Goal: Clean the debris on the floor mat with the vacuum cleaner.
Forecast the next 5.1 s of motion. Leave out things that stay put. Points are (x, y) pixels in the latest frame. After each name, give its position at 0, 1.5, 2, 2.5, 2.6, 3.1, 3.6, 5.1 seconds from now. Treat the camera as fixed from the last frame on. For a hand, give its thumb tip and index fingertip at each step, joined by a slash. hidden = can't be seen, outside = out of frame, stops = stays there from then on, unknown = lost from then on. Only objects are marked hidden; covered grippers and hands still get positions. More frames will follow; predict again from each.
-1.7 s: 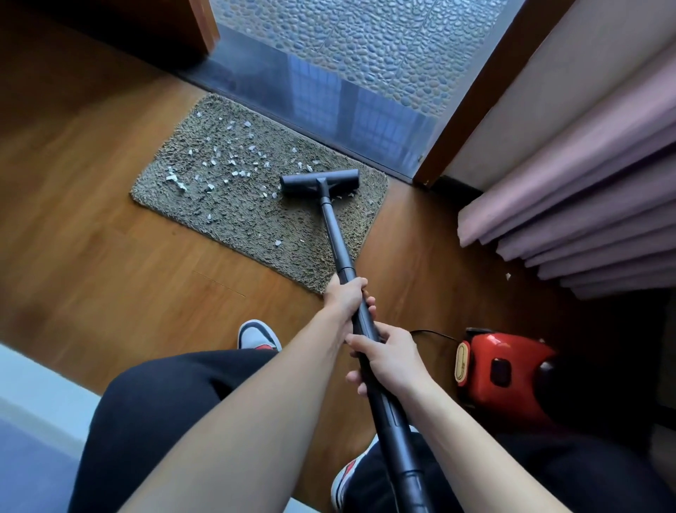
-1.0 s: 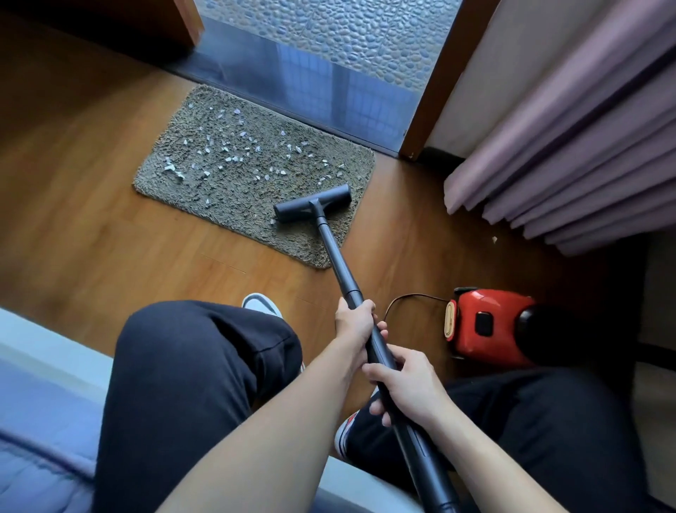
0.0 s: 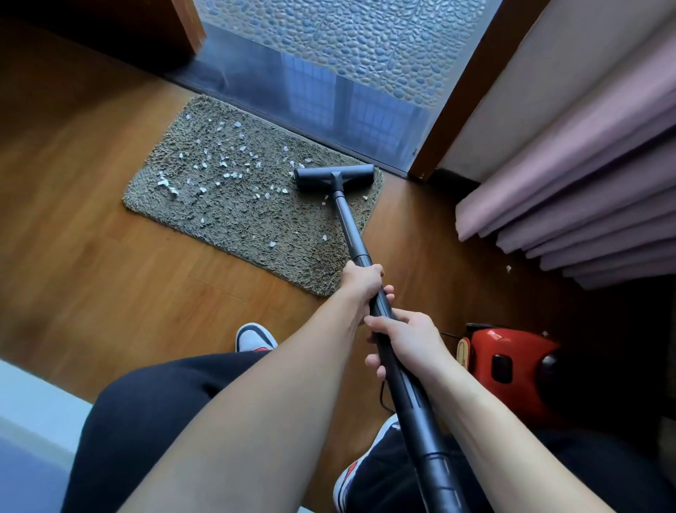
black vacuum wand with floor nozzle: (369, 277) (364, 337) (369, 390) (329, 385) (317, 374) (300, 353) (366, 394) (360, 380)
left hand: (377, 275)/(372, 271) (376, 335)/(369, 329) (383, 386)/(376, 380) (346, 388)/(340, 382) (334, 374)/(329, 368) (318, 347)/(311, 344) (380, 394)/(373, 384) (373, 378)/(368, 374)
right hand: (367, 321)/(365, 327) (373, 408)/(373, 413) (391, 491)/(394, 489) (350, 485)/(354, 482) (336, 465)/(339, 462) (312, 429)/(312, 425) (384, 496)/(384, 491) (375, 473)/(376, 474)

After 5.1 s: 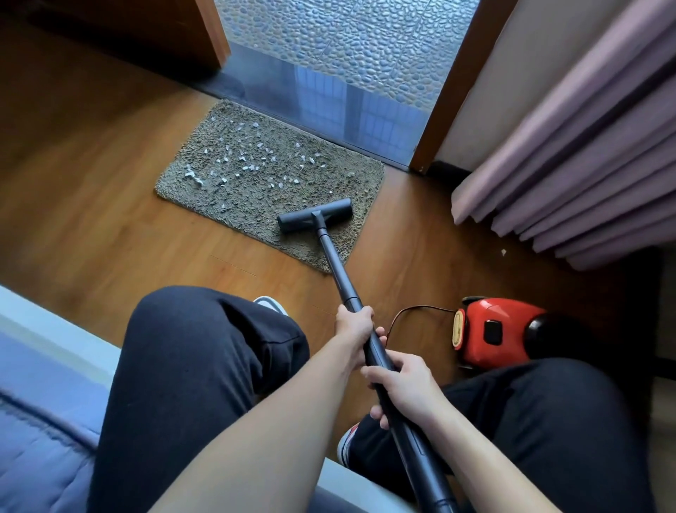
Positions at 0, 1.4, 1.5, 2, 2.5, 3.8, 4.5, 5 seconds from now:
black vacuum wand with floor nozzle: (356, 311) (315, 286) (309, 290) (249, 272) (229, 231) (226, 201) (194, 173) (199, 170)
left hand: (369, 317)/(364, 314) (333, 294)/(329, 292) (328, 297)/(324, 295) (268, 275)/(264, 274) (242, 229)/(242, 232) (244, 203)/(241, 217) (213, 182)/(211, 195) (217, 179)/(216, 186)
right hand: (366, 373)/(367, 377) (326, 343)/(326, 342) (321, 347)/(320, 345) (262, 320)/(264, 322) (233, 262)/(235, 266) (228, 230)/(238, 240) (187, 193)/(189, 193) (196, 195)/(196, 197)

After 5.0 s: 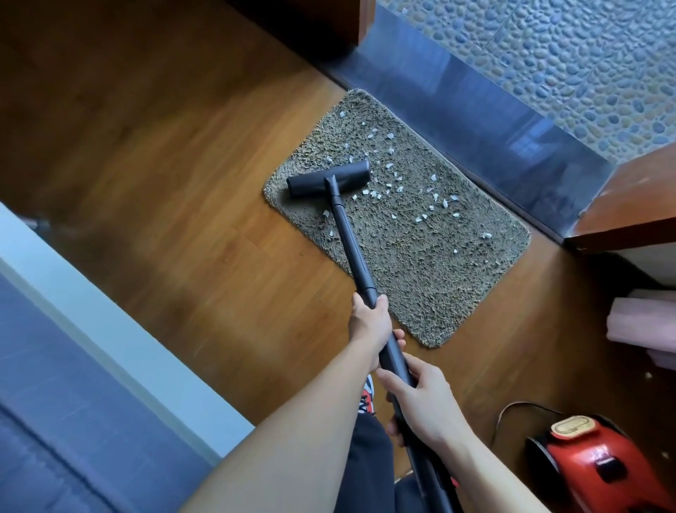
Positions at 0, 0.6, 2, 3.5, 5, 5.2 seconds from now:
black vacuum wand with floor nozzle: (370, 297) (411, 401) (369, 300) (436, 396) (398, 351) (420, 381)
gray-green shaggy floor mat: (396, 216) (396, 216) (389, 201) stops
left hand: (381, 298)/(373, 298) (423, 399)/(416, 396) (382, 307)/(373, 306) (446, 397)/(418, 381) (408, 348)/(397, 348) (431, 381)/(413, 375)
right hand: (382, 373)/(383, 376) (444, 508)/(437, 489) (381, 382)/(380, 387) (466, 505)/(459, 487) (424, 438)/(426, 442) (448, 481)/(444, 472)

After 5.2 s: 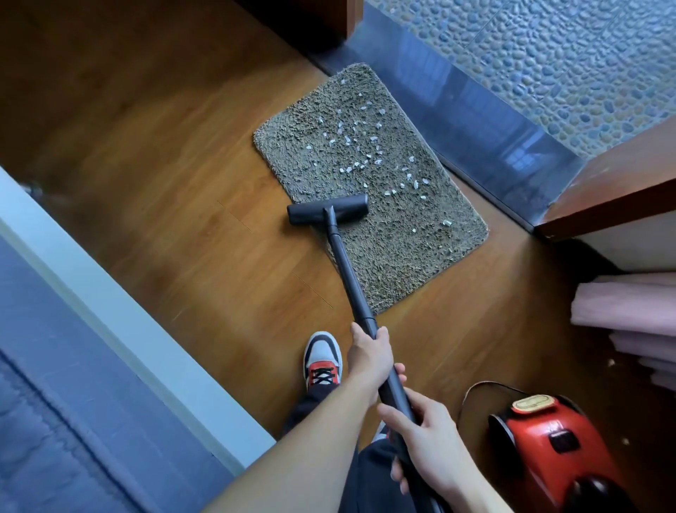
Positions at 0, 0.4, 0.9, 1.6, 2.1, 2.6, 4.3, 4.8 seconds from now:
black vacuum wand with floor nozzle: (368, 325) (381, 293) (366, 199) (400, 275) (432, 337) (429, 260) (483, 413) (479, 402)
left hand: (380, 330)/(367, 329) (392, 298)/(381, 298) (374, 203)/(366, 209) (409, 286)/(399, 286) (440, 347)/(426, 343) (433, 271)/(424, 273) (491, 427)/(466, 409) (498, 414)/(473, 395)
right hand: (378, 404)/(376, 397) (386, 362)/(385, 364) (359, 240)/(358, 245) (396, 341)/(394, 344) (436, 421)/(436, 406) (421, 321)/(419, 327) outside/(476, 496) unknown

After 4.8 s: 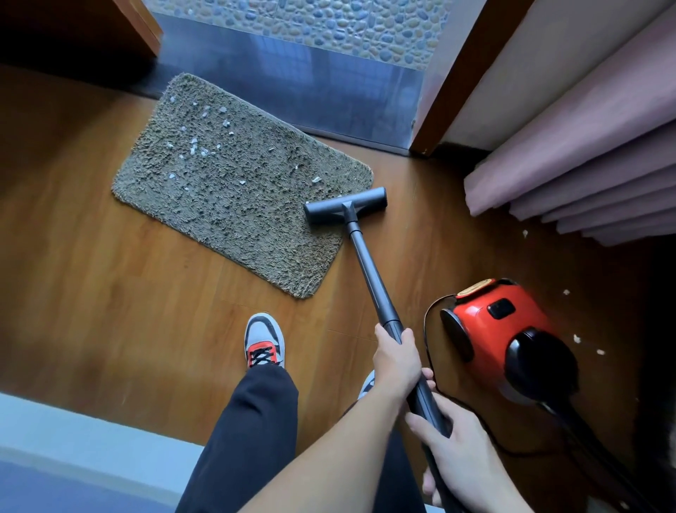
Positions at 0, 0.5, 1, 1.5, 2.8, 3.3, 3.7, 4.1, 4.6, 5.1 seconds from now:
black vacuum wand with floor nozzle: (393, 328) (386, 300) (370, 262) (370, 332) (322, 252) (345, 330) (282, 317) (236, 259) (222, 236) (281, 307)
left hand: (408, 330)/(390, 325) (398, 304)/(386, 304) (380, 260)/(378, 267) (382, 334)/(373, 332) (335, 258)/(333, 262) (363, 333)/(357, 337) (298, 318)/(296, 320) (257, 262)/(260, 268) (239, 240)/(241, 245) (300, 309)/(302, 314)

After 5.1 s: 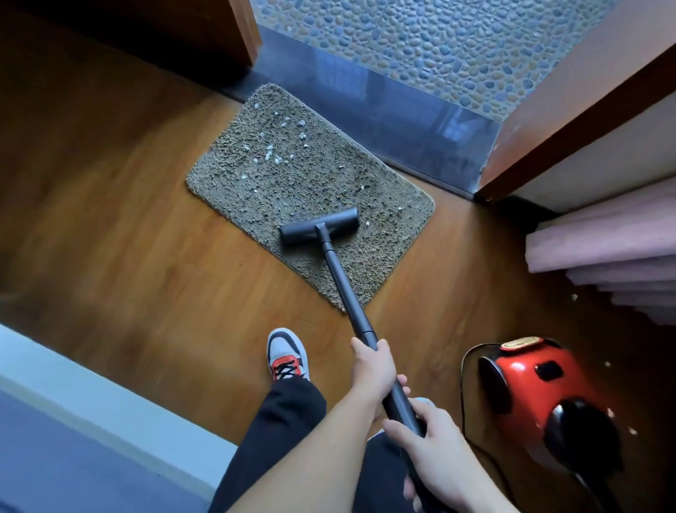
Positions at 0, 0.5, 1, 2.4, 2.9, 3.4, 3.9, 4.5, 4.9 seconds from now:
black vacuum wand with floor nozzle: (368, 338) (303, 293) (246, 241) (277, 261) (253, 230) (270, 248) (329, 308) (291, 225) (266, 195)
gray-green shaggy floor mat: (311, 197) (311, 197) (311, 197) (311, 197) (298, 179) (307, 189) stops
left hand: (379, 342)/(378, 346) (316, 295)/(313, 300) (262, 248)/(262, 257) (293, 267)/(293, 276) (269, 236)/(264, 244) (286, 254)/(285, 262) (345, 315)/(341, 321) (306, 232)/(301, 240) (281, 200)/(277, 208)
right hand: (385, 423)/(385, 422) (311, 359)/(313, 359) (240, 294)/(246, 298) (283, 317)/(286, 323) (251, 276)/(257, 282) (281, 299)/(289, 307) (352, 384)/(356, 392) (294, 275)/(295, 279) (266, 236)/(268, 242)

